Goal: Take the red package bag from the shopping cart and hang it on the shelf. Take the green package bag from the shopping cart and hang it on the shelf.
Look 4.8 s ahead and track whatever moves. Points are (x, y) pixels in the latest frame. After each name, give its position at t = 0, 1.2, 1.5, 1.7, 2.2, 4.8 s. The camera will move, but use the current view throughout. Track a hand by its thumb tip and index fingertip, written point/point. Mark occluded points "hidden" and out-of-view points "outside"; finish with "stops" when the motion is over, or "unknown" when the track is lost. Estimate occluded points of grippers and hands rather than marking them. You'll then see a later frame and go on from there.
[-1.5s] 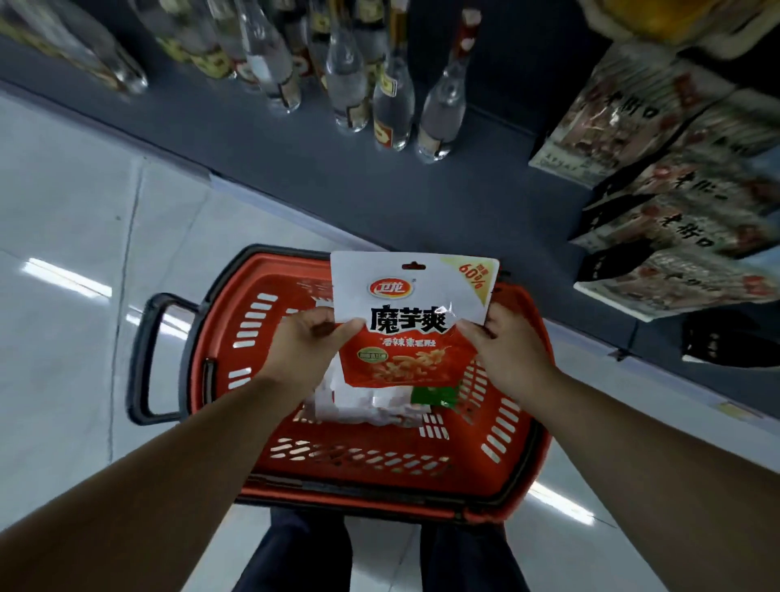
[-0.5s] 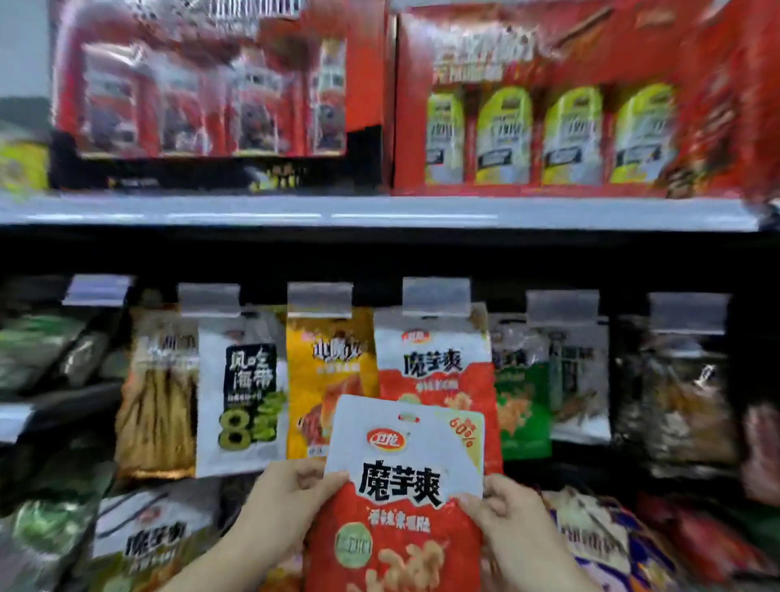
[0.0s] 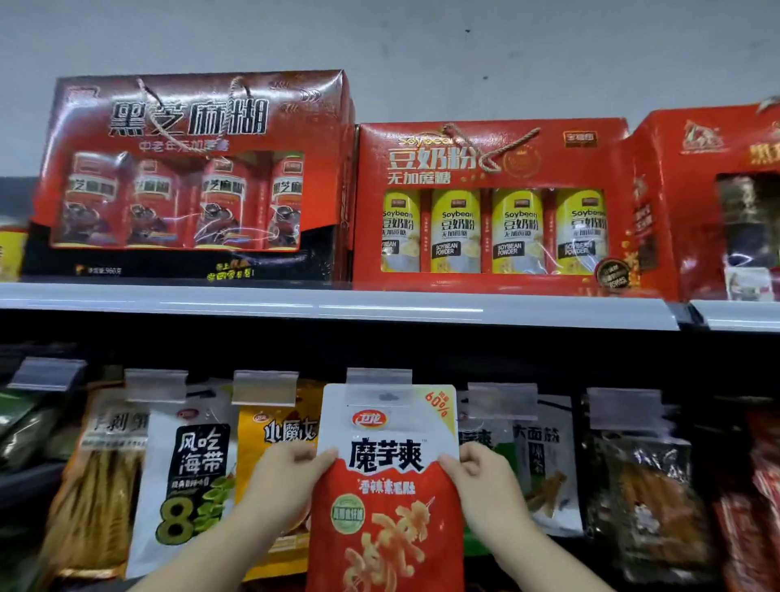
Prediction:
red and white snack bag: (388, 488) (385, 503) (380, 506) (392, 496) (376, 504) hidden
left hand: (336, 442)/(333, 477) (336, 410)/(316, 447) (332, 412)/(318, 449) (342, 405)/(341, 411) (331, 395)/(325, 421) unknown
right hand: (442, 455)/(451, 479) (428, 430)/(452, 462) (423, 430)/(450, 465) (437, 421)/(435, 440) (421, 412)/(448, 448) unknown

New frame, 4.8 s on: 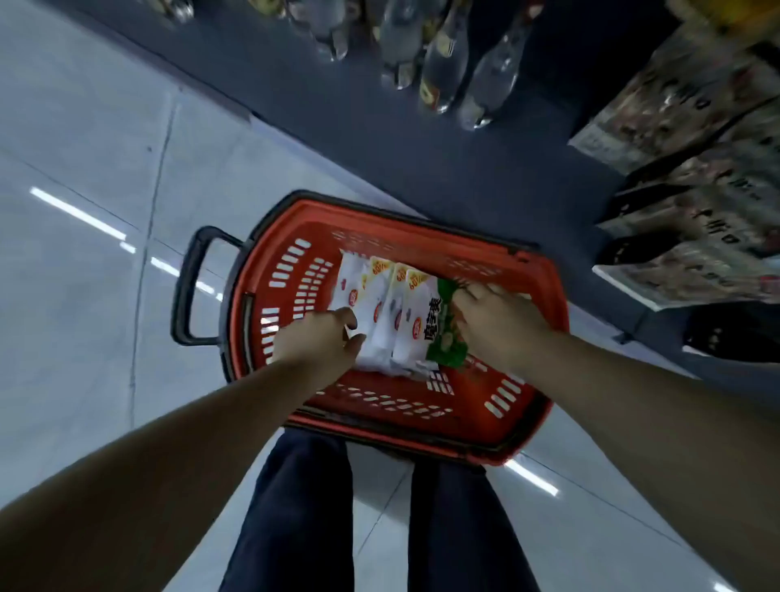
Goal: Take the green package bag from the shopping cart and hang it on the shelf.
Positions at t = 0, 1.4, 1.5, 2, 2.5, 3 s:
green and white snack bag: (430, 322) (420, 250) (434, 201) hidden hidden hidden
left hand: (363, 325)/(353, 317) (362, 222)/(340, 256) (355, 158)/(312, 201) unknown
right hand: (463, 319)/(455, 291) (486, 235)/(498, 243) (522, 189)/(540, 203) unknown

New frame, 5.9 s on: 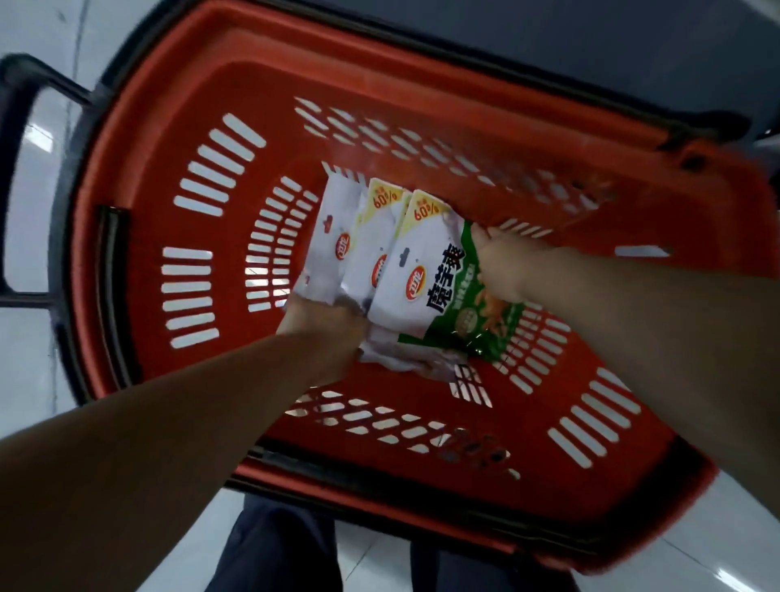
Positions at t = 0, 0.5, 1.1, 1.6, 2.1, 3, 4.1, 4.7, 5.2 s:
green and white snack bag: (445, 278) (449, 309) (473, 245) hidden hidden hidden hidden hidden hidden
left hand: (359, 346)/(362, 322) (357, 343)/(375, 307) (372, 290)/(381, 276) unknown
right hand: (491, 271)/(480, 227) (490, 277)/(494, 276) (551, 262)/(572, 283) unknown

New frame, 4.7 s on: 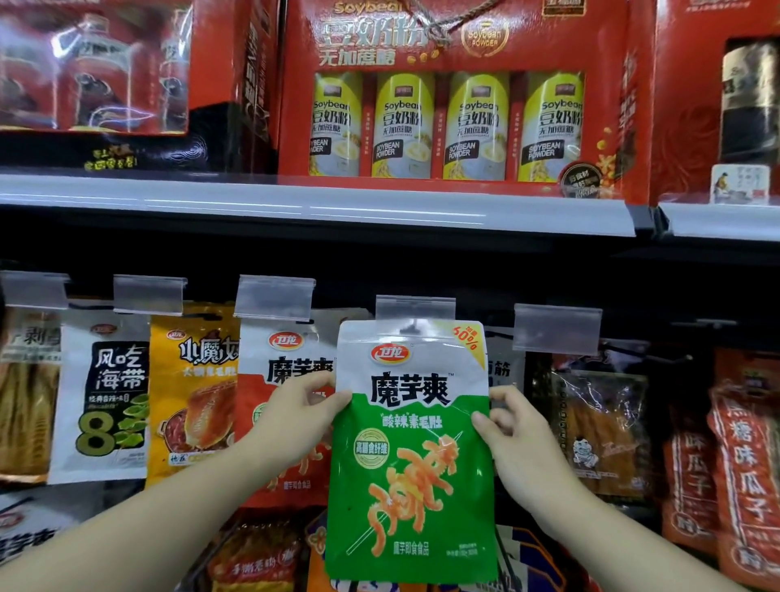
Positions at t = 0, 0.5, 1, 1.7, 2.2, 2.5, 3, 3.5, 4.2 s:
green and white snack bag: (412, 449) (407, 426) (411, 413) (366, 446) stops
left hand: (348, 392)/(359, 396) (352, 376)/(356, 388) (348, 382)/(339, 401) outside unknown
right hand: (473, 408)/(470, 402) (461, 392)/(461, 391) (460, 390)/(474, 387) outside unknown

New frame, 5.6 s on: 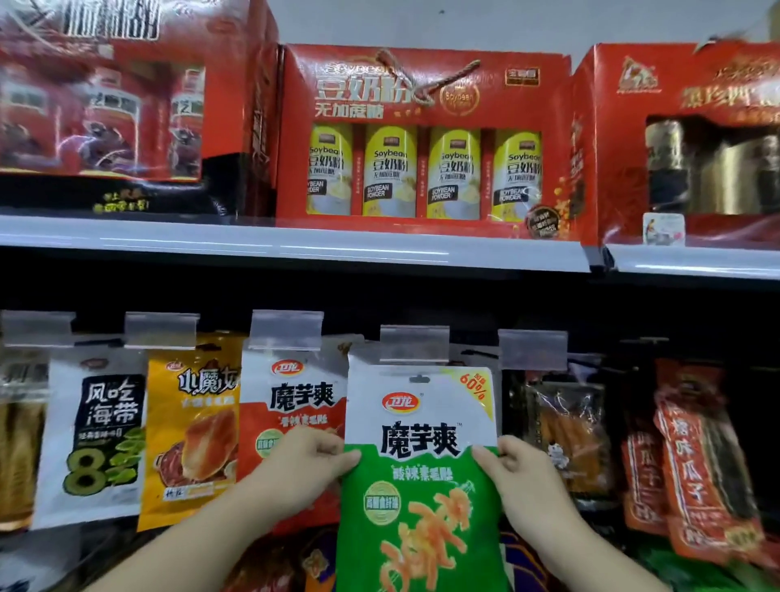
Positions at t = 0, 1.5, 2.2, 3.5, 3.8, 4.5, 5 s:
green and white snack bag: (420, 486) (421, 454) (410, 433) hidden hidden hidden hidden
left hand: (365, 453)/(334, 483) (360, 366)/(365, 377) (357, 378)/(349, 384) outside unknown
right hand: (472, 447)/(492, 477) (457, 372)/(492, 413) (444, 384)/(464, 406) outside outside outside outside

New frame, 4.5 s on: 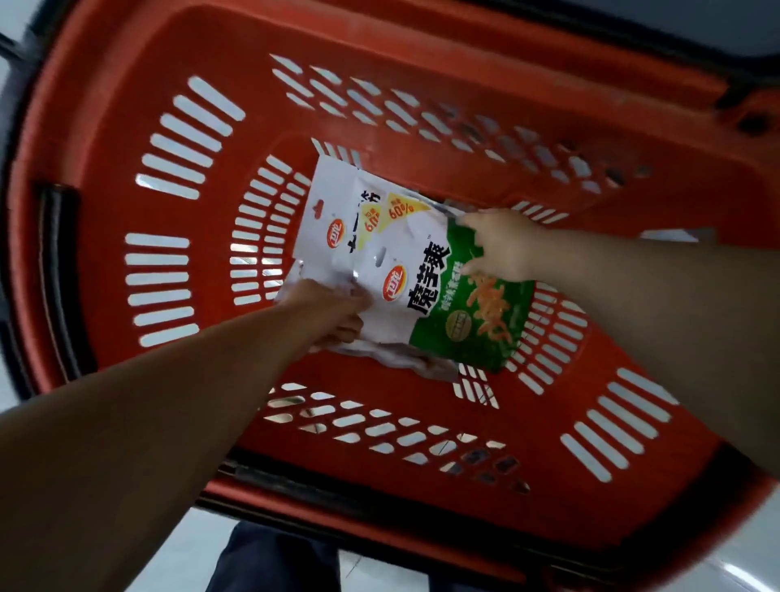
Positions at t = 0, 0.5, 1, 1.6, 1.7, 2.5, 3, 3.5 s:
green and white snack bag: (441, 283) (447, 289) (492, 258) hidden hidden hidden hidden hidden
left hand: (374, 293)/(365, 316) (391, 339)/(365, 328) (383, 263)/(379, 250) unknown
right hand: (457, 271)/(457, 214) (472, 280)/(491, 257) (549, 270)/(554, 245) unknown

